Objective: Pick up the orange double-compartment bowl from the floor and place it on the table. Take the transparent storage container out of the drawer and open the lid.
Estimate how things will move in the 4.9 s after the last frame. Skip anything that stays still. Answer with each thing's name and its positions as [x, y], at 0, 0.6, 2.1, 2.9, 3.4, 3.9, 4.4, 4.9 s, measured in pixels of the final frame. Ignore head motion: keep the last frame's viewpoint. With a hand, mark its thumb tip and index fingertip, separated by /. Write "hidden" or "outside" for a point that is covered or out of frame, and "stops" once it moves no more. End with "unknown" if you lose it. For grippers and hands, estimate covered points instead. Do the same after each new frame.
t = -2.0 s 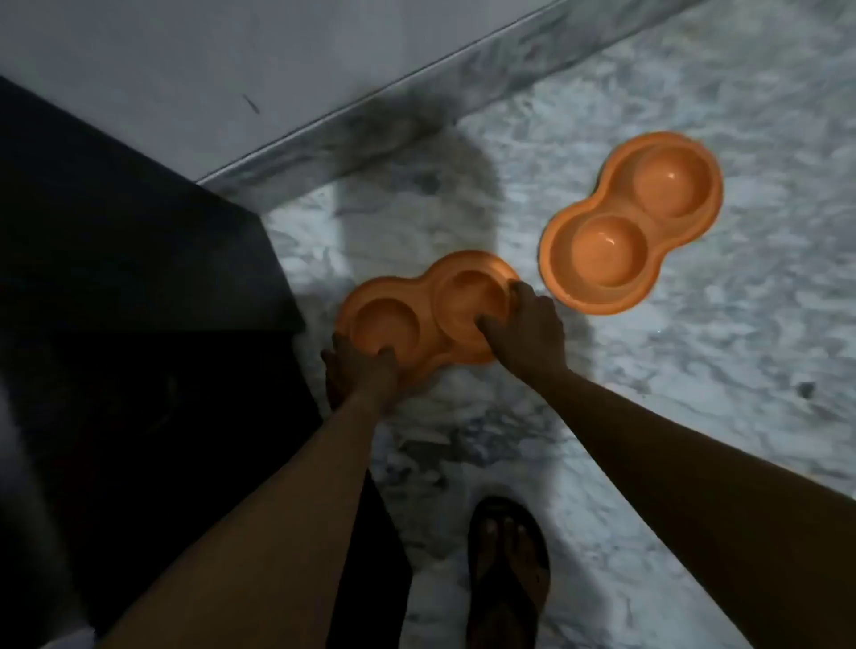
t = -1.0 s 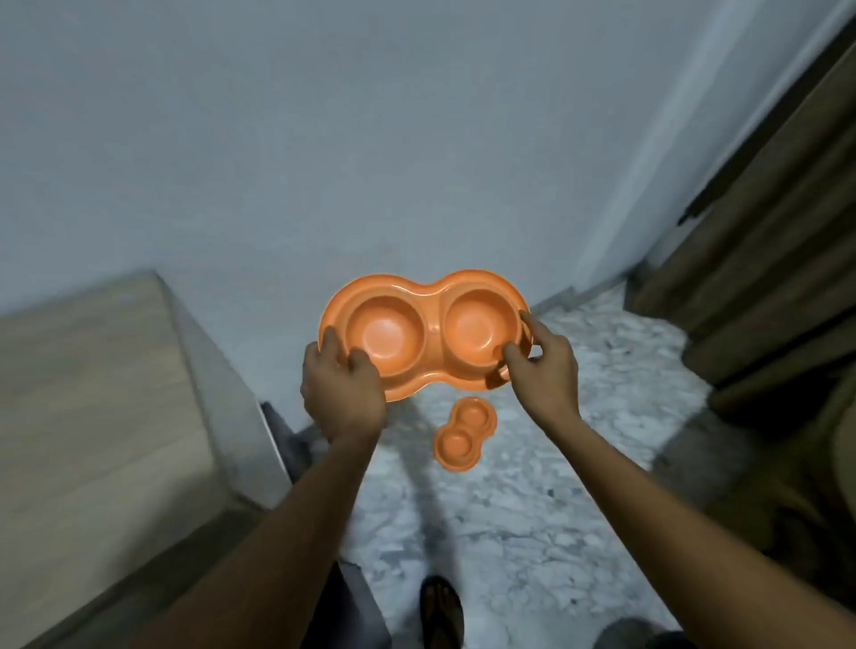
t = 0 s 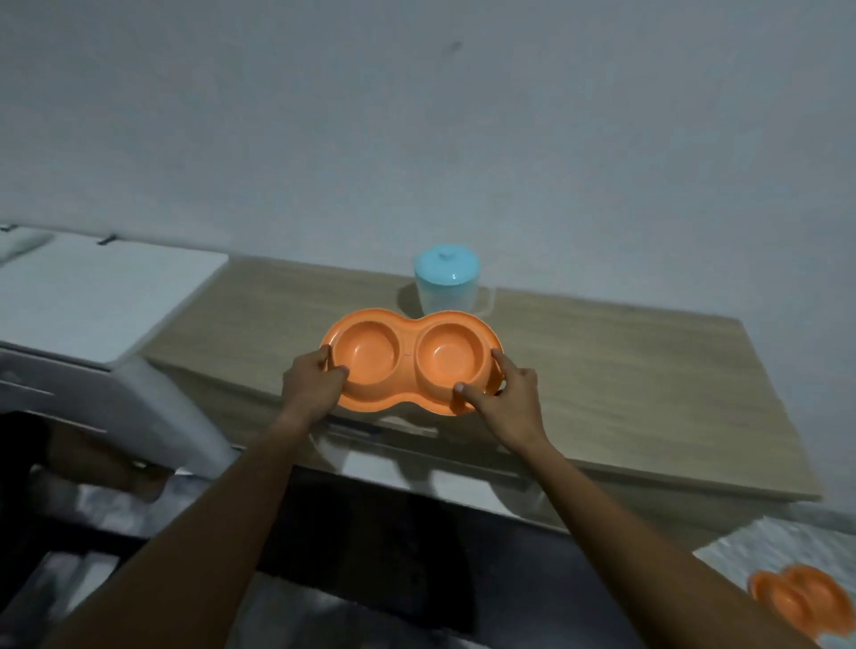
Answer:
orange double pet bowl: [412, 360] [377, 350] stops
transparent cat food container: hidden hidden [334, 455] [252, 287] [279, 284] [275, 282] [276, 281] [231, 269]
clear container lid with blue seal: hidden hidden [349, 450] [273, 289] [299, 287] [294, 288] [296, 287] [259, 273]
left hand: [344, 367]/[333, 353] [326, 337]/[324, 339] [316, 449]/[314, 444] [251, 274]/[245, 281] [279, 273]/[276, 277] [304, 266]/[302, 282] [306, 271]/[304, 283] [244, 251]/[250, 254]
right hand: [457, 384]/[487, 349] [398, 357]/[439, 352] [370, 469]/[367, 462] [294, 295]/[298, 295] [320, 295]/[323, 293] [290, 294]/[298, 310] [292, 293]/[296, 307] [278, 292]/[275, 296]

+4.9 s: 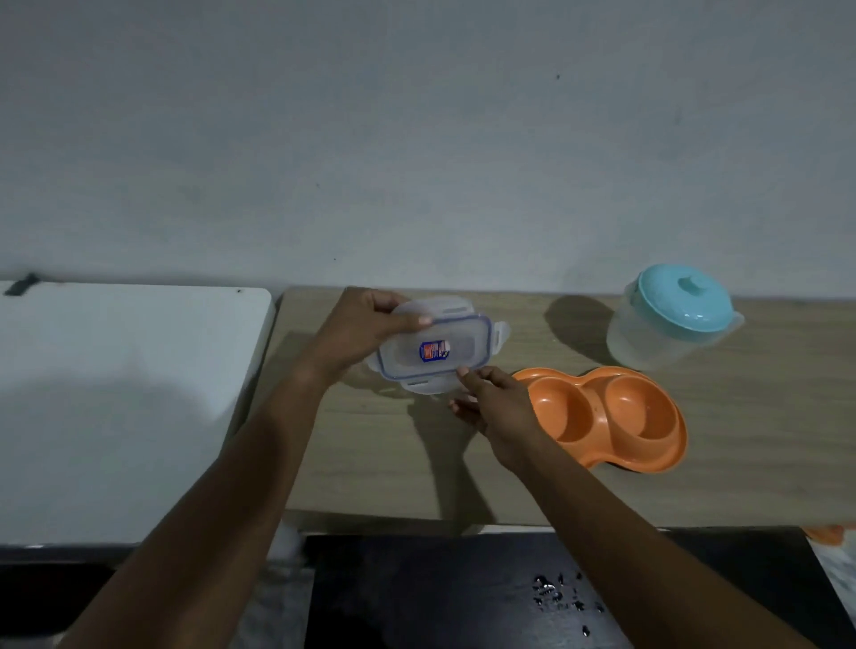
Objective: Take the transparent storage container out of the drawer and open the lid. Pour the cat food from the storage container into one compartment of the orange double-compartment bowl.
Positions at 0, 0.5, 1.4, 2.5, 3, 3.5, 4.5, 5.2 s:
transparent cat food container: [425, 365] [425, 365] [478, 355] [704, 391] [692, 392] [677, 391] stops
clear container lid with blue seal: [435, 348] [430, 438] [424, 445] stops
left hand: [429, 323]/[424, 321] [414, 489]/[424, 471] [430, 363]/[430, 360] [588, 463]/[555, 399] stops
right hand: [458, 369]/[464, 379] [461, 429]/[458, 403] [527, 348]/[525, 351] [686, 380]/[707, 330] [666, 386]/[685, 331] [655, 389]/[679, 334] [659, 382]/[683, 329] [661, 387]/[686, 333]

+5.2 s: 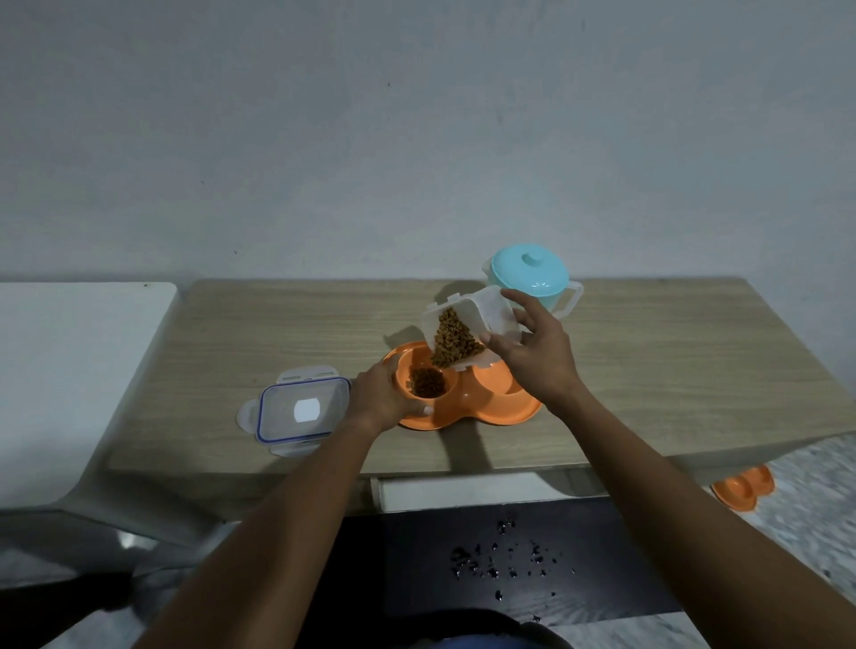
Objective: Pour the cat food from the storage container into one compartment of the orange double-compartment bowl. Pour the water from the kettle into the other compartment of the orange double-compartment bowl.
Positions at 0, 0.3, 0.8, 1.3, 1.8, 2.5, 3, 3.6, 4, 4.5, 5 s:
transparent cat food container: [471, 329] [473, 329] [438, 308] [401, 303] stops
clear pitcher with blue lid: [530, 278] [530, 278] [530, 278] [530, 278] [530, 278] [527, 289] [556, 293] [590, 334] [593, 338] [598, 339] [601, 338]
left hand: [437, 413]/[421, 363] [436, 412]/[419, 365] [435, 410]/[417, 355] [427, 402]/[411, 356] [441, 408]/[406, 368] [472, 398]/[432, 338] stops
right hand: [476, 334]/[497, 290] [484, 329]/[506, 290] [472, 307]/[487, 298] [430, 292]/[434, 301] [450, 304]/[460, 300] [558, 259]/[552, 289] [587, 262]/[582, 286] [589, 296]/[623, 315] [577, 306]/[634, 318] [578, 307]/[635, 320] [580, 306]/[641, 316]

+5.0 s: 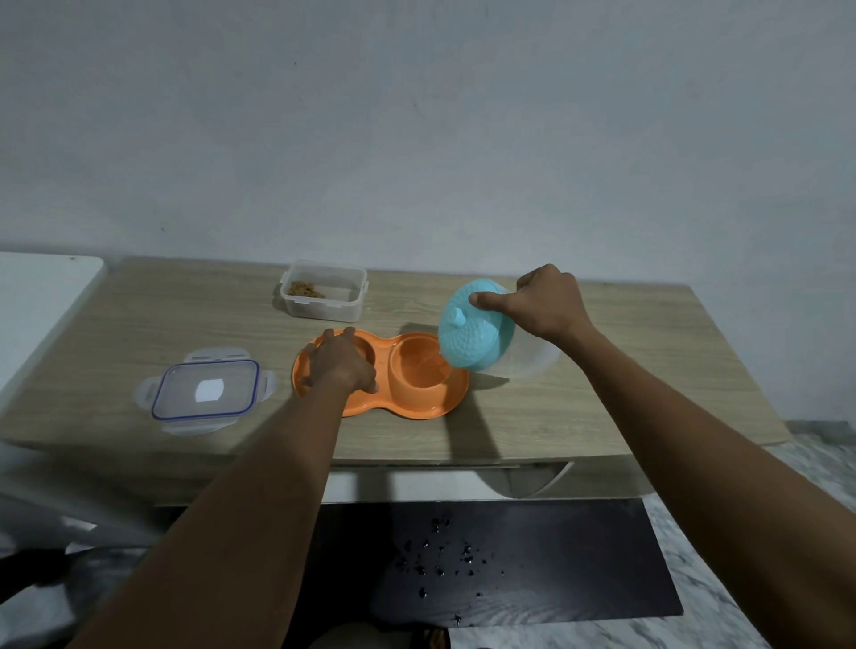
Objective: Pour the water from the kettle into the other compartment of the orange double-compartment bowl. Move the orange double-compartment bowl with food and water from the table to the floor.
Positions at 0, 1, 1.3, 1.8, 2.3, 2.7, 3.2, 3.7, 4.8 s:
orange double pet bowl: [381, 373] [381, 373] [381, 373] [381, 373] [381, 373] [381, 373] [385, 375] [392, 371] [804, 435]
clear pitcher with blue lid: [494, 331] [497, 326] [498, 324] [486, 312] [439, 273] [433, 275] stops
left hand: [376, 389]/[348, 329] [375, 389]/[348, 328] [374, 389]/[347, 327] [378, 390]/[347, 327] [378, 392]/[345, 328] [376, 390]/[344, 327] [327, 353]/[309, 351] [325, 357]/[320, 344] [758, 422]/[719, 395]
right hand: [472, 297]/[529, 309] [475, 291]/[534, 301] [479, 290]/[538, 301] [497, 273]/[536, 299] [459, 244]/[491, 273] [467, 244]/[475, 271] [455, 359]/[464, 369] [455, 364]/[467, 367] outside

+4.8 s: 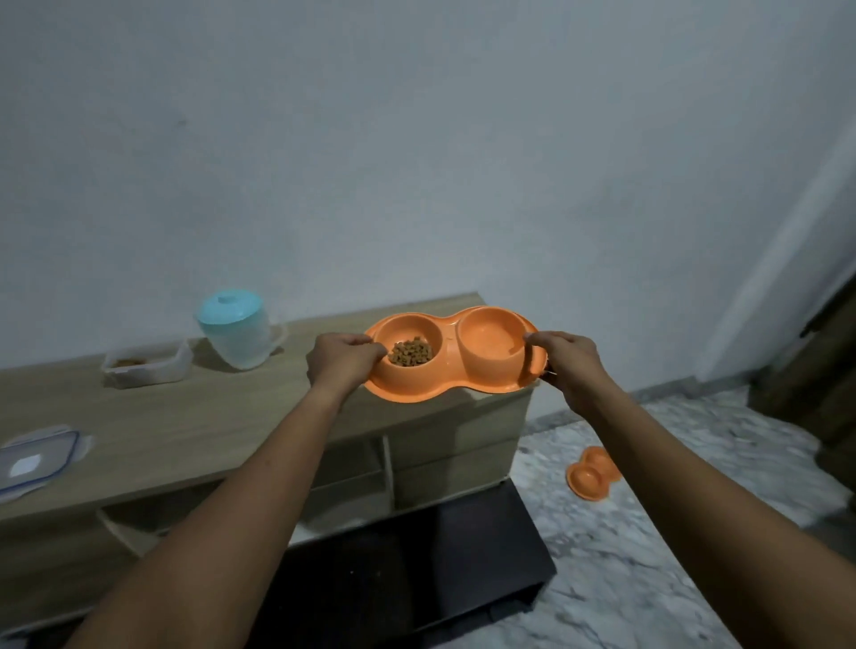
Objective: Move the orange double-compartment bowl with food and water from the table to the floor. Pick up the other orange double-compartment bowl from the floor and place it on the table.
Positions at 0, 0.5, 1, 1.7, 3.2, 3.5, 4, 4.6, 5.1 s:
orange double pet bowl: [452, 353] [671, 357] [697, 354] [603, 404] [546, 475] stops
orange double pet bowl: [595, 472] [595, 472] [595, 472] hidden [596, 467] [596, 470] [607, 444] [650, 338] [527, 358]
left hand: [388, 346]/[376, 339] [606, 345]/[599, 340] [644, 342]/[631, 338] [573, 403]/[566, 400] [570, 468]/[556, 465] [592, 478]/[570, 480] [592, 445]/[586, 448] [614, 331]/[594, 325] [472, 358]/[456, 346]
right hand: [529, 340]/[527, 342] [754, 349]/[747, 355] [765, 355]/[761, 354] [635, 406]/[636, 399] [587, 458]/[588, 455] [610, 457]/[618, 456] [633, 440]/[636, 440] [698, 338]/[696, 335] [586, 356]/[583, 334]

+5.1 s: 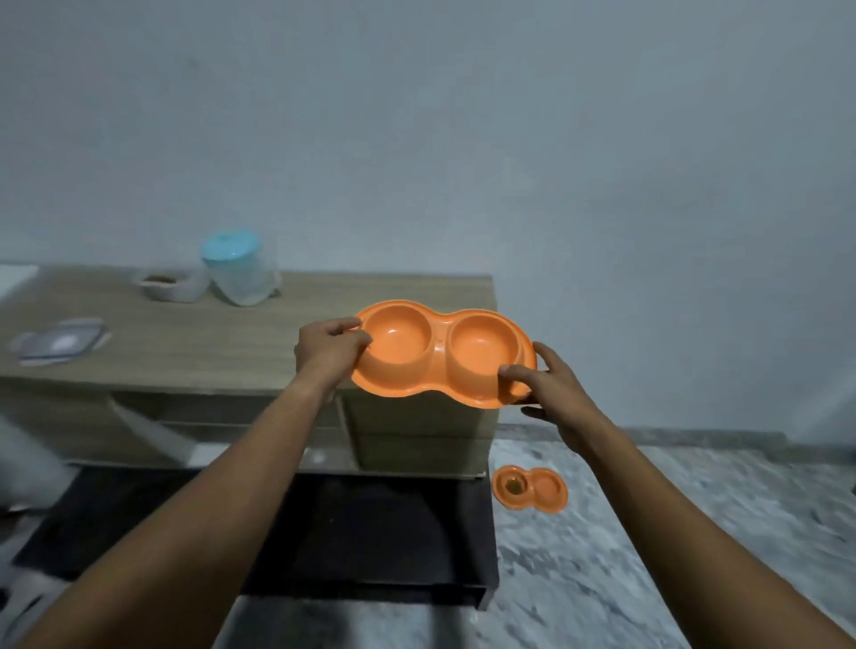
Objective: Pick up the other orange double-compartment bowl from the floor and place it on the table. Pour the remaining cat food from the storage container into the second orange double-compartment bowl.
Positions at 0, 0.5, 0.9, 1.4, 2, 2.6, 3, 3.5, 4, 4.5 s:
orange double pet bowl: [440, 352] [204, 345] [190, 341] [172, 336] [166, 341] stops
transparent cat food container: [173, 284] [173, 284] [173, 284] [173, 284] [172, 280] [182, 285] [163, 277] [167, 282] [152, 287] [152, 287]
clear container lid with blue seal: [60, 341] [60, 341] [60, 341] [37, 335] [27, 334] stops
left hand: [367, 337]/[362, 322] [120, 340]/[119, 315] [117, 341]/[117, 322] [107, 328]/[115, 317] [91, 350]/[124, 310] stops
right hand: [500, 365]/[527, 341] [231, 354]/[257, 336] [212, 336]/[249, 326] [191, 337]/[221, 327] [153, 273]/[177, 282] [168, 268]/[183, 282] [140, 272]/[146, 268] [130, 276]/[160, 268] [101, 283]/[147, 265] [102, 288]/[145, 267]

